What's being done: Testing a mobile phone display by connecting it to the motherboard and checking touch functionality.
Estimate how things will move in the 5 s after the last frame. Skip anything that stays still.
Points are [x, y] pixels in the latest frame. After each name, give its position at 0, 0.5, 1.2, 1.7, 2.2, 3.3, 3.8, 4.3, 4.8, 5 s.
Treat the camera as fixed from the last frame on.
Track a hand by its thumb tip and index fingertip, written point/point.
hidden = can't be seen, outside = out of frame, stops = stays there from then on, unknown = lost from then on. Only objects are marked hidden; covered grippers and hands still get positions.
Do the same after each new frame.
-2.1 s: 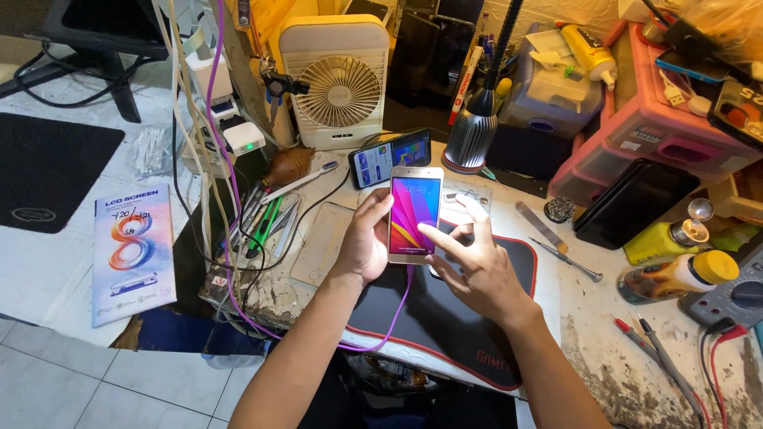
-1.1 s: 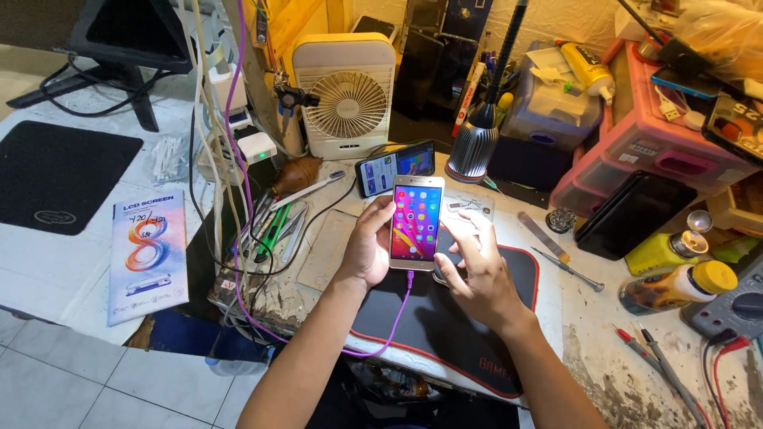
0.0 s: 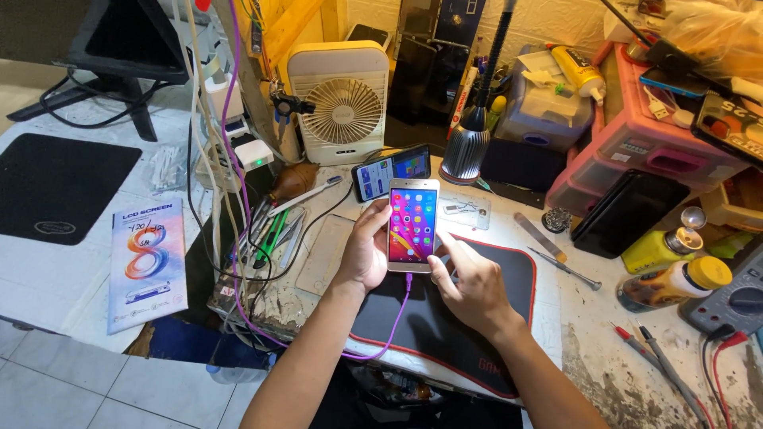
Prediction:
gold smartphone: [412, 226] [411, 226] [411, 226] [399, 240] [407, 300] [473, 391] [476, 395] stops
purple charging cable: [360, 357] [360, 358] [360, 357] [358, 372] [383, 421] outside outside outside stops
left hand: [388, 205]/[397, 201] [386, 204]/[396, 198] [383, 205]/[392, 204] [370, 228]/[374, 222] [366, 286]/[376, 279] [440, 361]/[457, 358] [444, 363]/[461, 356] stops
right hand: [431, 256]/[434, 236] [431, 259]/[435, 230] [432, 260]/[435, 232] [419, 293]/[428, 240] [454, 343]/[445, 300] [449, 340]/[458, 288] [451, 340]/[460, 291] [456, 344]/[469, 294] [463, 342]/[477, 286] [463, 344]/[480, 288]

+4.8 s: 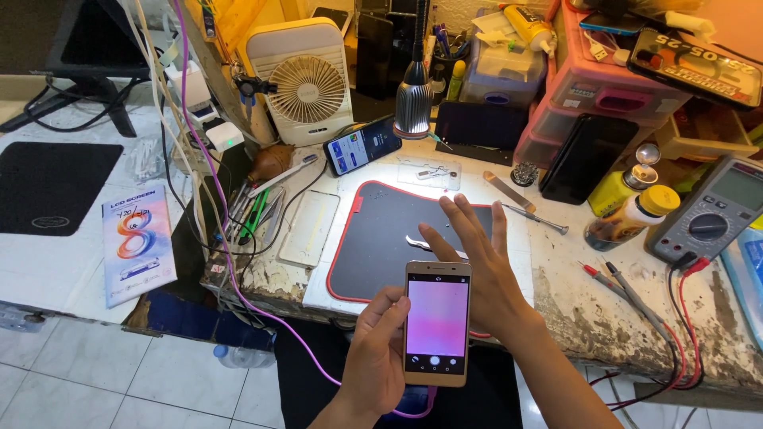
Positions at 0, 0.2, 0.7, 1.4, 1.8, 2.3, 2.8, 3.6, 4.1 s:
gold smartphone: [436, 324] [437, 323] [440, 327] [441, 328] [439, 329] [438, 328] [396, 309] [318, 271] [357, 248]
purple charging cable: [408, 416] [408, 416] [407, 418] [405, 418] [400, 414] [398, 414] [370, 395] [313, 368] [344, 346]
left hand: [406, 298]/[425, 292] [405, 296]/[424, 291] [409, 300]/[427, 299] [410, 301]/[424, 300] [409, 301]/[426, 292] [409, 299]/[426, 294] [363, 292]/[376, 286] [278, 267]/[288, 254] [319, 237]/[329, 234]
right hand: [419, 277]/[424, 223] [419, 278]/[426, 223] [416, 277]/[409, 235] [412, 293]/[404, 249] [417, 300]/[425, 229] [423, 280]/[423, 229] [475, 239]/[498, 256] [474, 242]/[494, 259] [470, 240]/[479, 250]

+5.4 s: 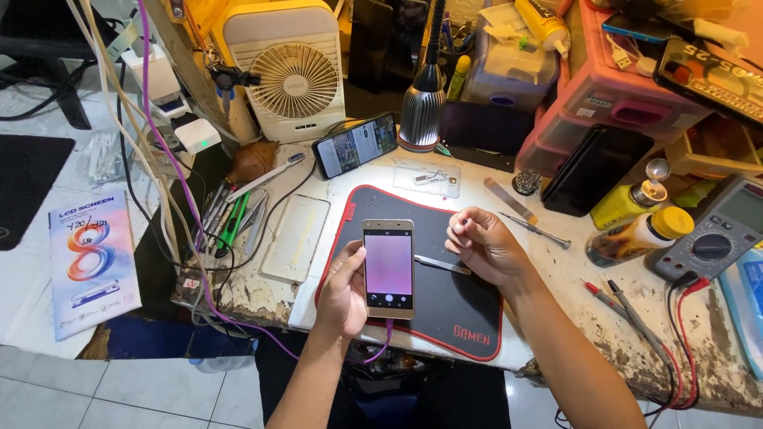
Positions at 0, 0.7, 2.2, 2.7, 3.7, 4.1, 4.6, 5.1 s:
gold smartphone: [389, 269] [399, 278] [392, 274] [391, 274] [392, 277] [400, 284] [390, 280] [374, 277]
purple charging cable: [367, 361] [363, 363] [365, 367] [365, 366] [362, 367] [362, 372] [358, 374] [350, 379]
left hand: [359, 250]/[365, 245] [373, 256]/[384, 252] [362, 255]/[371, 246] [363, 255]/[373, 247] [363, 255]/[373, 249] [377, 257]/[388, 255] [368, 254]/[379, 249] [363, 254]/[375, 247]
right hand: [463, 222]/[459, 220] [424, 234]/[419, 236] [457, 236]/[451, 233] [457, 239]/[449, 235] [443, 241]/[440, 229] [424, 247]/[424, 237] [417, 248]/[417, 234] [403, 232]/[401, 217]

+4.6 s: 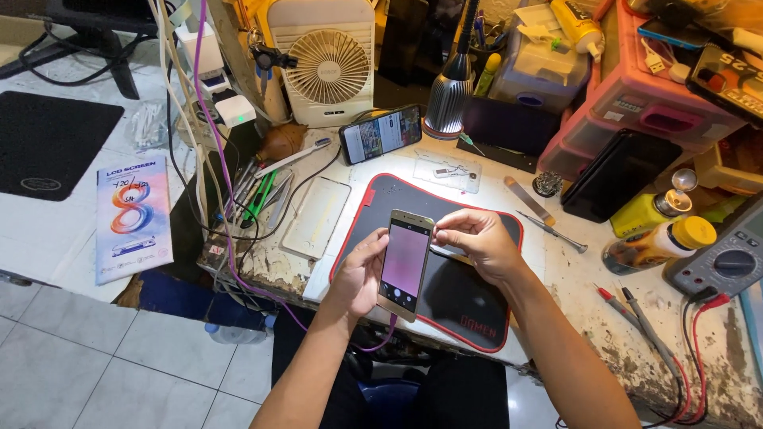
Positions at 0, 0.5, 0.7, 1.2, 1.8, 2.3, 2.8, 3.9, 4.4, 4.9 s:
gold smartphone: [405, 265] [390, 261] [381, 261] [381, 264] [410, 264] stops
right hand: [434, 236]/[436, 223] [422, 220]/[422, 205] [416, 226]/[415, 212] [407, 224]/[408, 214] [419, 230]/[423, 221] [425, 233]/[429, 227] [423, 225]/[422, 221] stops

